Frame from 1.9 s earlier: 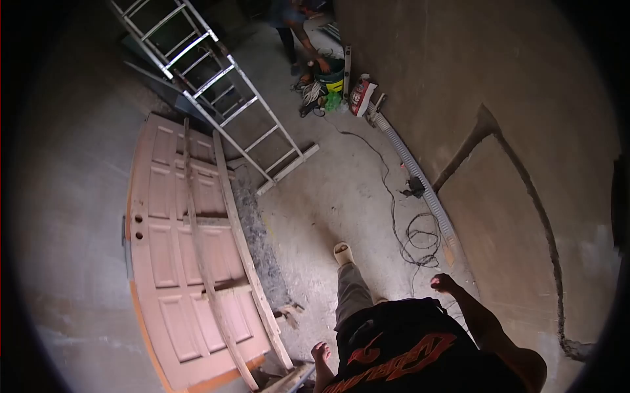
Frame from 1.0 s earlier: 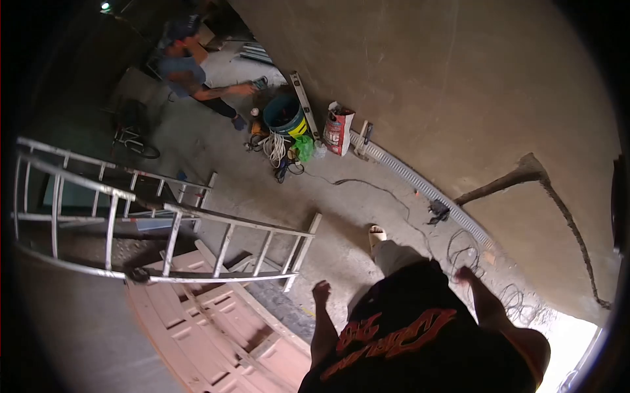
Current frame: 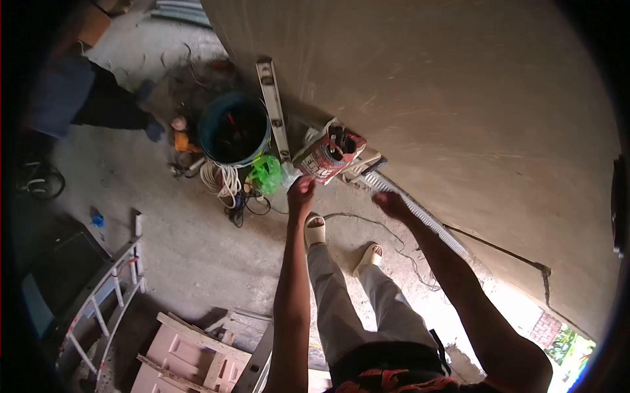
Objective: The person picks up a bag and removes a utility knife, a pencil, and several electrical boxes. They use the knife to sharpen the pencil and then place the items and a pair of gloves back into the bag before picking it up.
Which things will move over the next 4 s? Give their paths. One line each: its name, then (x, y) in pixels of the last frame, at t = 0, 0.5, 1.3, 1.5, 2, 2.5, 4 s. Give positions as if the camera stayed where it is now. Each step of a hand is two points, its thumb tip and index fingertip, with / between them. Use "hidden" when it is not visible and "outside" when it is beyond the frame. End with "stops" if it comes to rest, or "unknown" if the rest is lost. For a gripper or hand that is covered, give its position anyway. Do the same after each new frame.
black tool pouch with webbing belt: (340, 143) (340, 143) (343, 149) (345, 152) (353, 156) (391, 204) (364, 296)
left hand: (314, 181)/(312, 177) (336, 162)/(338, 143) (329, 164)/(332, 158) (327, 170)/(328, 164) (332, 166)/(327, 163) (326, 161)/(319, 163) (312, 172)/(318, 152)
right hand: (372, 198)/(377, 200) (330, 145)/(341, 140) (343, 155)/(347, 149) (355, 146)/(358, 141) (381, 152)/(380, 147) (419, 206)/(415, 202) (368, 302)/(367, 295)

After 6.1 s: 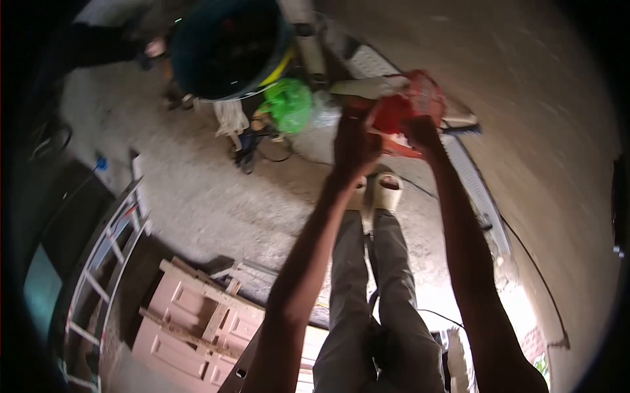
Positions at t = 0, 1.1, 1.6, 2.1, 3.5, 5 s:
red and white printed sack: (396, 111) (397, 120) (416, 177) (469, 226) (475, 230) (468, 240)
black tool pouch with webbing belt: (378, 344) (378, 344) (378, 344) (378, 344) (393, 300) (413, 286)
orange plastic electrical box: (393, 113) (397, 119) (416, 168) (462, 217) (473, 222) (451, 213)
yellow-orange pencil: hidden hidden hidden (453, 205) (457, 215) (456, 227)
left hand: (373, 132)/(379, 97) (371, 87)/(369, 76) (389, 146)/(390, 131) (460, 207)/(466, 199) (459, 221)/(466, 211) (455, 234)/(466, 220)
right hand: (400, 128)/(401, 129) (417, 144)/(419, 146) (432, 209)/(433, 211) (477, 248)/(472, 252) (395, 328)/(399, 315) (456, 226)/(456, 225)

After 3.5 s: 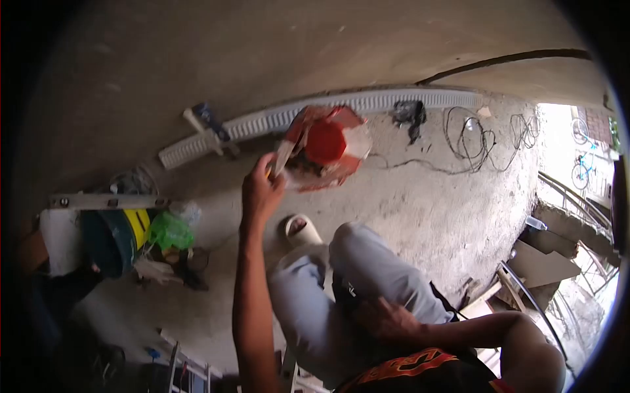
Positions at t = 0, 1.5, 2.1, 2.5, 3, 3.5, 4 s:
red and white printed sack: (323, 147) (331, 163) (328, 162) (329, 165) (330, 162) (333, 160) (329, 157)
black tool pouch with webbing belt: (349, 298) (350, 255) stops
orange plastic electrical box: (324, 141) (382, 145) (360, 165) stops
orange plastic electrical box: hidden (336, 166) (326, 152) (328, 160) (393, 133) (377, 139) (377, 139)
yellow-orange pencil: (269, 172) (287, 180) (287, 178) (289, 178) (290, 174) (292, 173) hidden
left hand: (280, 171)/(276, 155) (296, 184)/(286, 161) (295, 182)/(286, 160) (298, 182)/(289, 161) (297, 177)/(287, 154) (300, 174)/(290, 152) (294, 174)/(290, 153)
right hand: (373, 327)/(358, 311) (392, 146)/(393, 145) (325, 148)/(325, 144) (337, 154)/(335, 151) (402, 133)/(408, 135) (338, 157)/(331, 153) (336, 158)/(335, 150)

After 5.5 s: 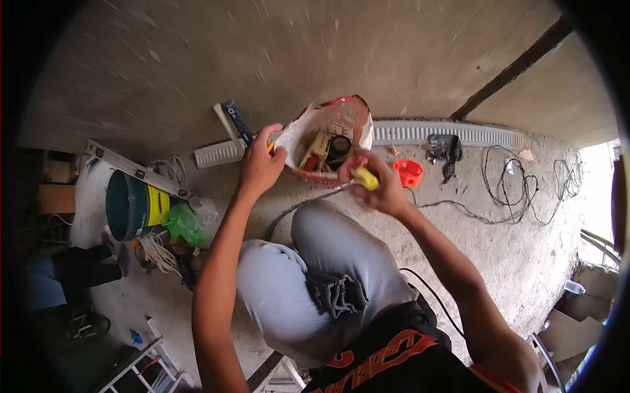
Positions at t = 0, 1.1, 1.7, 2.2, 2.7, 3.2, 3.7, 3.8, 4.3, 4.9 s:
red and white printed sack: (327, 141) (355, 134) stops
yellow-handled utility knife: (365, 178) (502, 219) (496, 222) (499, 216) (493, 205) (530, 210) (493, 220) (493, 218) (518, 217) (486, 223)
yellow-orange pencil: (271, 148) (496, 212) (501, 216) (490, 206) (496, 198) (490, 220) (496, 212) (498, 212) (493, 221) (495, 221)
left hand: (282, 142)/(277, 123) (500, 208)/(493, 215) (500, 215)/(491, 219) (495, 201)/(489, 215) (495, 202)/(485, 207) (493, 220)/(482, 229) (495, 211)/(485, 228) (496, 211)/(486, 228) (494, 210)/(487, 233) (492, 216)/(483, 237)
right hand: (352, 174)/(361, 148) (498, 227)/(502, 225) (494, 220)/(500, 225) (498, 223)/(500, 222) (488, 212)/(497, 213) (527, 211)/(524, 213) (490, 229)/(496, 225) (489, 225)/(497, 222) (517, 223)/(514, 221) (488, 223)/(493, 221)

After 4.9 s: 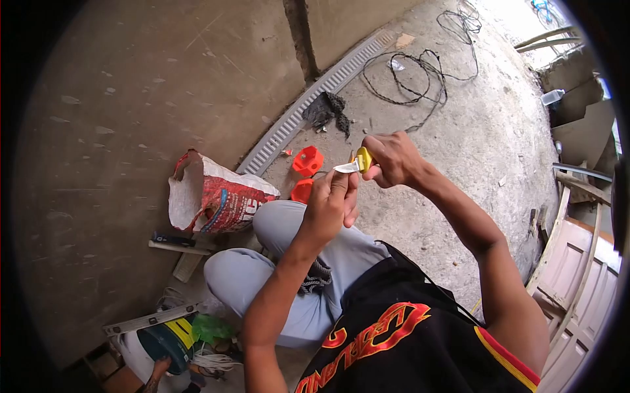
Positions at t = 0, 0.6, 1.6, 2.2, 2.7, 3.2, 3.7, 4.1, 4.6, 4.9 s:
yellow-handled utility knife: (362, 160) (362, 165) (373, 167) (404, 104) (372, 177) (372, 158) (361, 173) (364, 152) (362, 174) (341, 168)
yellow-orange pencil: (351, 161) (348, 162) (354, 167) (410, 224) (361, 175) (356, 176) (350, 169) (346, 176) (353, 170) (338, 171)
left hand: (341, 162)/(354, 184) (341, 166)/(355, 184) (346, 173)/(362, 191) (391, 209)/(391, 234) (359, 181)/(369, 194) (365, 182)/(368, 197) (347, 178)/(357, 196) (352, 184)/(355, 198) (345, 176)/(356, 188) (332, 182)/(339, 193)
right hand: (358, 162)/(374, 148) (362, 176)/(378, 159) (374, 179)/(388, 162) (394, 110)/(398, 116) (373, 192)/(386, 174) (381, 144)/(394, 143) (361, 183)/(375, 172) (363, 153)/(377, 149) (361, 191)/(375, 170) (348, 177)/(355, 154)

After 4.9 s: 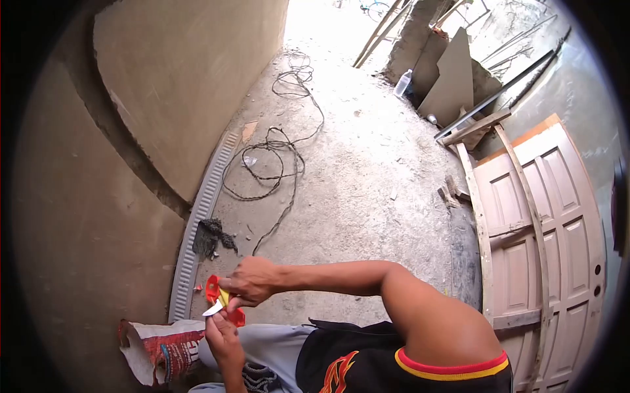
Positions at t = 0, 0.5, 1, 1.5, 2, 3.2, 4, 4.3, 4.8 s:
yellow-handled utility knife: (222, 298) (219, 291) (210, 304) (217, 308) (217, 249) (219, 305) (217, 294) (214, 308) (220, 311)
yellow-orange pencil: (215, 306) (202, 313) (203, 319) (208, 320) (211, 323) (209, 321) (203, 318) (209, 323) (213, 327)
left hand: (218, 315)/(230, 318) (204, 316)/(213, 314) (199, 319)/(203, 317) (208, 321)/(210, 320) (212, 327)/(215, 326) (206, 323)/(222, 325) (202, 323)/(216, 324) (203, 324)/(217, 322) (203, 327)/(224, 328)
right hand: (230, 302)/(227, 280) (219, 301)/(228, 285) (209, 314)/(218, 293) (215, 313)/(228, 297) (218, 266)/(229, 259) (220, 317)/(229, 294) (215, 301)/(226, 283) (217, 322)/(227, 297) (223, 323)/(232, 298)

